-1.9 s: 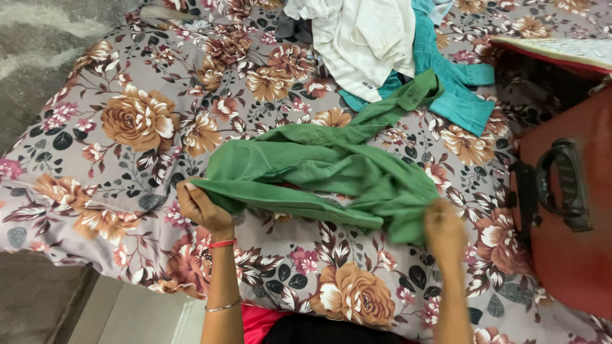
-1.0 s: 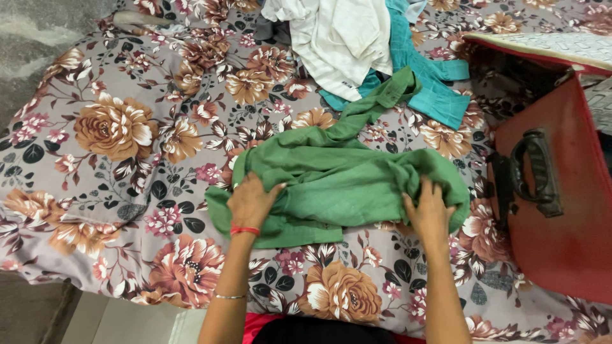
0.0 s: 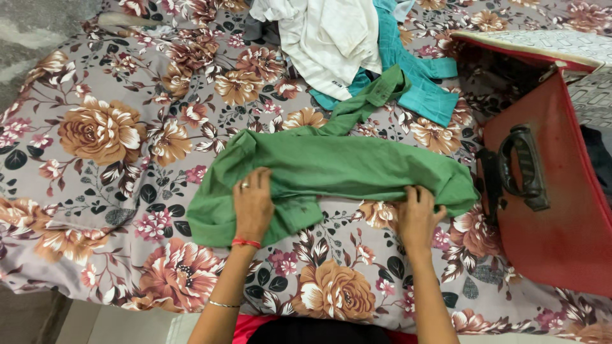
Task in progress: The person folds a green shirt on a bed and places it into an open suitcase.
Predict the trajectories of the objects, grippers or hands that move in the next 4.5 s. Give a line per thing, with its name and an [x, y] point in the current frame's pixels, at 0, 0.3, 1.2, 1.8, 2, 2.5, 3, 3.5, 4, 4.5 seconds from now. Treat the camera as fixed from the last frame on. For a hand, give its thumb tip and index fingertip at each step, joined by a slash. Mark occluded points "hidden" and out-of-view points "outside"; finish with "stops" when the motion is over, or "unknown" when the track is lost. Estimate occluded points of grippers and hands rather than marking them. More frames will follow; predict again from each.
green long-sleeved shirt: [330, 170] [331, 168] [311, 35] [313, 114] [311, 106] [309, 116] [309, 113] [328, 137] [338, 157] [338, 160]
left hand: [263, 192]/[267, 171] [264, 194]/[246, 155] [209, 65]/[212, 8] [249, 155]/[253, 146] [251, 148]/[250, 138] [277, 167]/[268, 156] [244, 154]/[242, 154] [290, 190]/[290, 187] [311, 235]/[309, 223] [234, 195]/[224, 190]
right hand: [402, 205]/[408, 187] [411, 198]/[428, 170] [452, 97]/[463, 56] [383, 181]/[387, 173] [419, 151]/[415, 147] [420, 179]/[425, 185] [393, 181]/[394, 178] [465, 200]/[475, 205] [465, 231]/[490, 227] [336, 206]/[339, 196]

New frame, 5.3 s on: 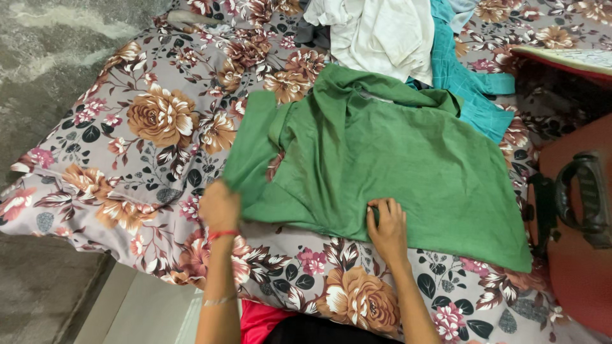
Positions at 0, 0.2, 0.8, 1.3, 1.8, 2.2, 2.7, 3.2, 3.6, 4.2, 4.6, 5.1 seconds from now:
green long-sleeved shirt: [378, 167] [379, 170] [378, 170] [368, 167] [369, 169] [371, 167] [365, 168] [365, 178] [357, 184] stops
left hand: [230, 194]/[223, 188] [210, 207]/[201, 217] [265, 120]/[262, 119] [273, 165]/[259, 167] [241, 194]/[229, 195] [335, 181]/[335, 154] [321, 249]/[332, 198] [300, 245]/[315, 217] [383, 187]/[375, 157] [381, 184]/[375, 159] stops
right hand: [370, 211]/[372, 204] [370, 212]/[371, 205] [372, 210]/[374, 204] [335, 229]/[349, 216] [286, 251]/[289, 241] [367, 198]/[377, 177] [454, 259]/[465, 224] [479, 278]/[463, 251] [486, 187]/[484, 177] [491, 158]/[507, 146] [440, 124]/[452, 130] [414, 81]/[419, 74]

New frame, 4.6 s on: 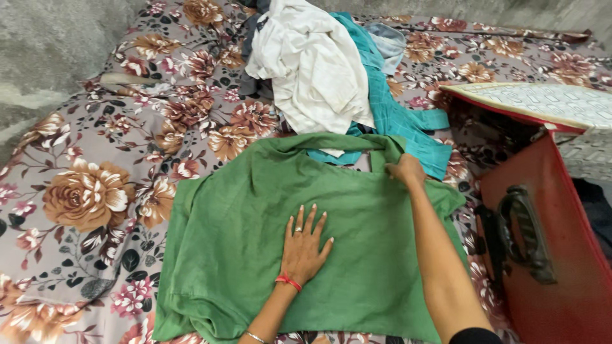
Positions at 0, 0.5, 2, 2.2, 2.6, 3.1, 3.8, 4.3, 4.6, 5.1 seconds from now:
green long-sleeved shirt: [311, 244] [312, 243] [309, 243] [316, 244] [318, 228] [314, 228] [310, 221] [316, 234] [317, 240] [307, 239]
left hand: [331, 240]/[323, 212] [333, 238]/[324, 212] [287, 185]/[279, 174] [265, 146]/[251, 134] [252, 144]/[238, 136] [294, 166]/[274, 139] [298, 303]/[310, 262] [270, 310]/[294, 282] [289, 334]/[296, 289] [373, 271]/[371, 236]
right hand: [386, 164]/[399, 168] [355, 127]/[358, 118] [454, 193]/[456, 183] [443, 192]/[449, 179] [431, 167]/[437, 169] [379, 192]/[398, 171] [409, 327]/[410, 275] [467, 343]/[439, 299] outside/[439, 306] [433, 248]/[476, 251]

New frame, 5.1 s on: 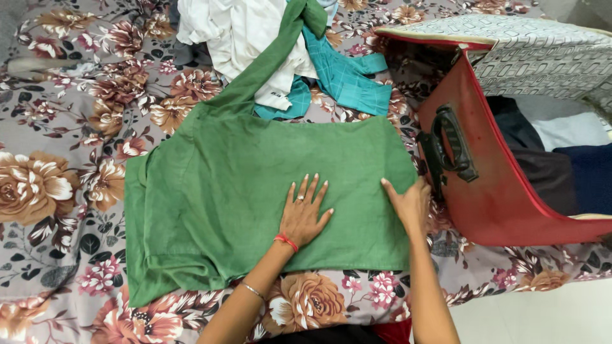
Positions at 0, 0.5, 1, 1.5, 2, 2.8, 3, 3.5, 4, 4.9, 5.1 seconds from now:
green long-sleeved shirt: [270, 196] [254, 198] [256, 197] [258, 194] [251, 195] [247, 194] [245, 191] [234, 195] [240, 195] [239, 193] [251, 192]
left hand: [332, 211]/[326, 181] [322, 216]/[320, 193] [328, 214]/[322, 188] [329, 214]/[323, 193] [329, 211]/[319, 188] [340, 240]/[336, 221] [338, 254]/[339, 243] [321, 265]/[324, 259] [310, 239]/[303, 216] [307, 215]/[329, 217] [318, 221]/[329, 218]
right hand: [384, 184]/[421, 179] [309, 204]/[316, 194] [333, 177]/[353, 170] [331, 199]/[335, 189] [385, 202]/[386, 199] [382, 219]/[384, 229] [374, 222]/[379, 216] [338, 260]/[337, 248] [344, 222]/[365, 219] [327, 230]/[332, 203] [394, 214]/[392, 205]

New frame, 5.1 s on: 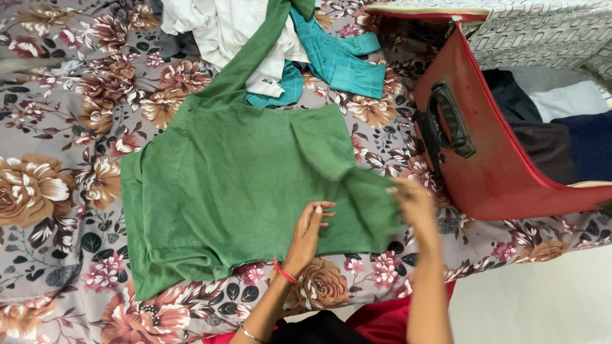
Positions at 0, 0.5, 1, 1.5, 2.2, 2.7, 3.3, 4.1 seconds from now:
green long-sleeved shirt: [251, 186] [275, 191] [276, 192] [280, 198] [280, 193] [281, 196] [274, 185] [271, 179]
left hand: [320, 210]/[331, 207] [332, 237]/[328, 214] [333, 238]/[329, 213] [230, 146]/[214, 128] [240, 118]/[239, 115] [267, 127]/[242, 117] [260, 174]/[244, 155] [287, 222]/[269, 188]
right hand: [395, 199]/[393, 190] [370, 183]/[374, 174] [378, 137]/[392, 116] [362, 147]/[371, 126] [387, 113]/[390, 109] [342, 127]/[363, 121] [384, 167]/[400, 151] [394, 220]/[413, 196]

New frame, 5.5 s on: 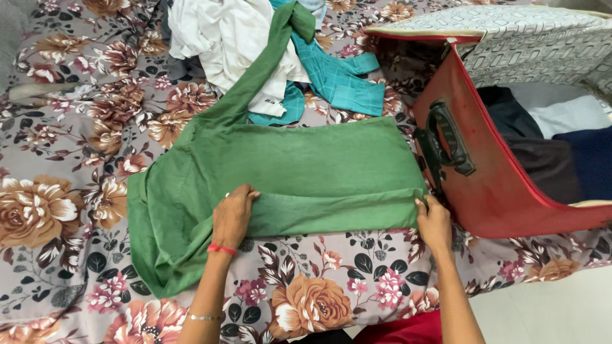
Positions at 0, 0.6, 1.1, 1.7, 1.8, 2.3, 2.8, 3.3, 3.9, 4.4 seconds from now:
green long-sleeved shirt: [273, 182] [276, 178] [274, 176] [276, 172] [276, 172] [275, 171] [274, 170] [279, 178] [289, 191] [293, 182]
left hand: [255, 194]/[251, 195] [289, 200]/[292, 186] [299, 218]/[292, 194] [292, 217]/[287, 193] unknown
right hand: [419, 199]/[424, 196] [382, 209]/[391, 191] [396, 204]/[410, 183] [423, 226]/[437, 224] [425, 225]/[435, 222] [436, 220]/[439, 214] [428, 221]/[433, 207] [384, 215]/[404, 197] [319, 243]/[326, 218] [271, 259]/[269, 236]

